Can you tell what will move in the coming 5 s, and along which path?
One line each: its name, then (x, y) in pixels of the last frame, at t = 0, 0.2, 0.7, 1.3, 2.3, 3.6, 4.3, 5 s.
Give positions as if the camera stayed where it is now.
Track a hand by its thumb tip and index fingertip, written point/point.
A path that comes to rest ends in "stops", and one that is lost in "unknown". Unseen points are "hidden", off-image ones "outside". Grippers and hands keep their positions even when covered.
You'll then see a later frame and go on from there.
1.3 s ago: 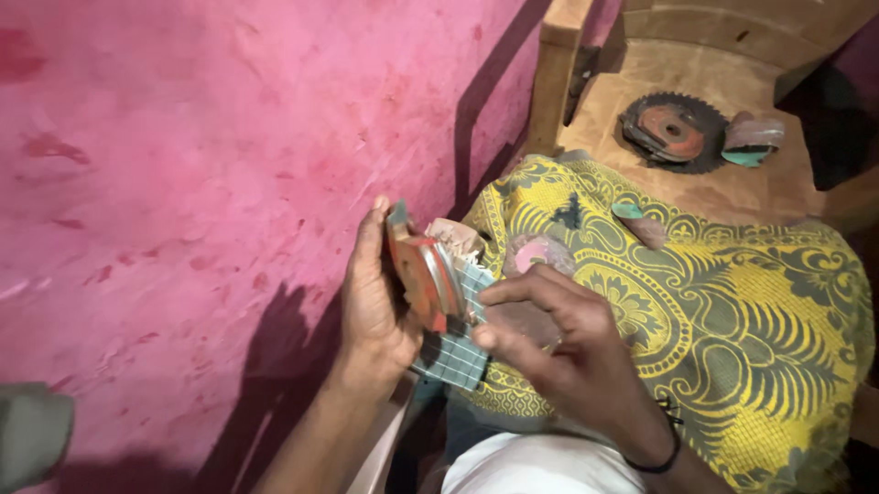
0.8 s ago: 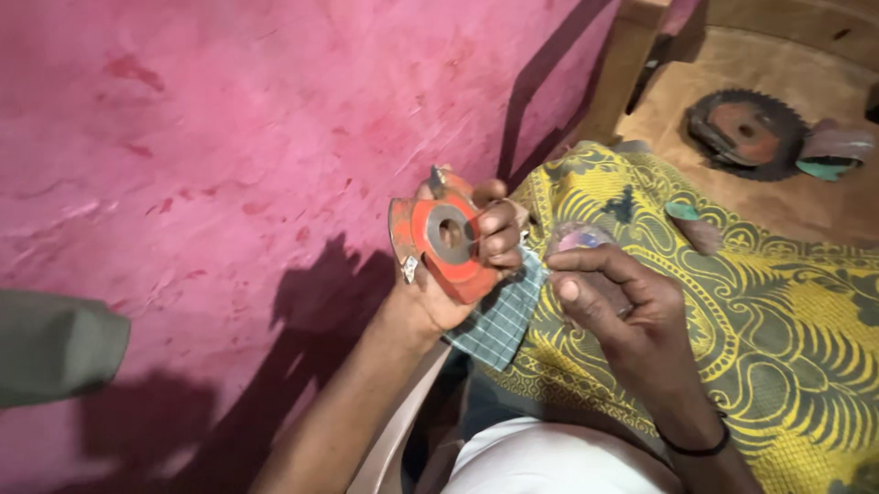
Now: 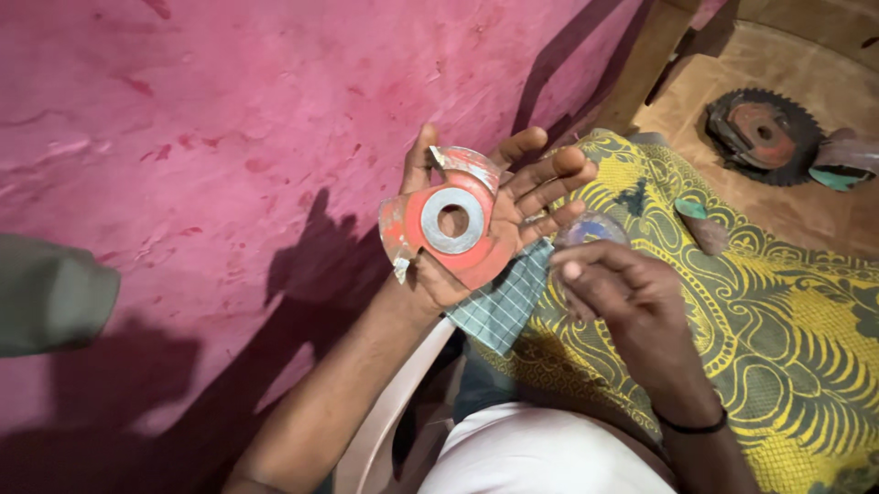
orange metal cutter head: (450, 221) (459, 222) (505, 248) (555, 238) (584, 291) (522, 199) (538, 217) (524, 210)
brown sandpaper piece: (585, 298) (531, 315) (547, 319) (595, 306) (557, 328) (551, 301) (605, 278) (622, 290)
left hand: (423, 126)/(536, 144) (431, 127)/(544, 140) (489, 146)/(602, 162) (526, 165)/(581, 171) (570, 193)/(589, 212) (470, 113)/(516, 169) (526, 123)/(547, 165) (511, 119)/(527, 161)
right hand: (568, 269)/(551, 266) (527, 285)/(507, 303) (537, 270)/(514, 291) (587, 259)/(566, 276) (581, 335)/(567, 341) (553, 248)/(533, 293) (546, 275)/(578, 234) (560, 269)/(566, 250)

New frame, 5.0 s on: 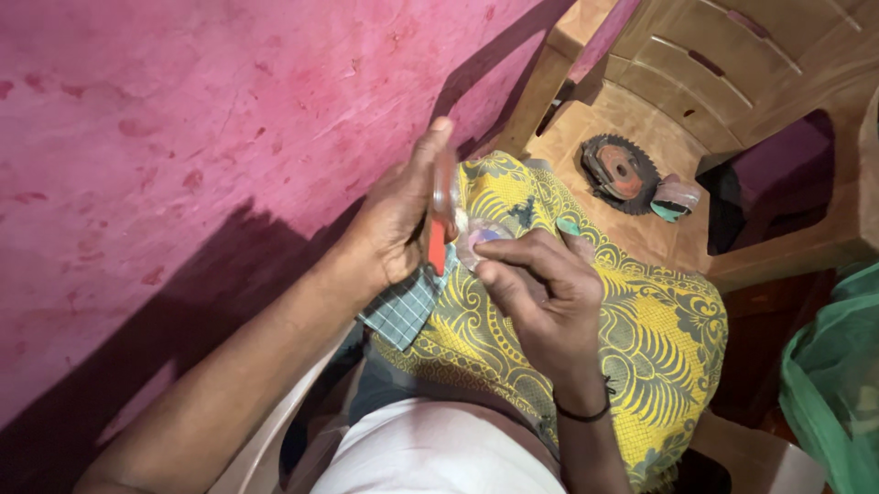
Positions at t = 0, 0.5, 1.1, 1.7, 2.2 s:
orange metal cutter head: (442, 213) (421, 201) (461, 235) (457, 224) (447, 223)
brown sandpaper piece: (529, 284) (462, 311) (474, 324) (463, 308) hidden
left hand: (434, 125)/(445, 167) (398, 126)/(445, 163) (457, 125)/(520, 194) (487, 147)/(480, 201) (489, 177)/(444, 201)
right hand: (476, 265)/(482, 249) (466, 263)/(430, 300) (473, 261)/(444, 293) (451, 263)/(442, 278) (430, 261)/(458, 280)

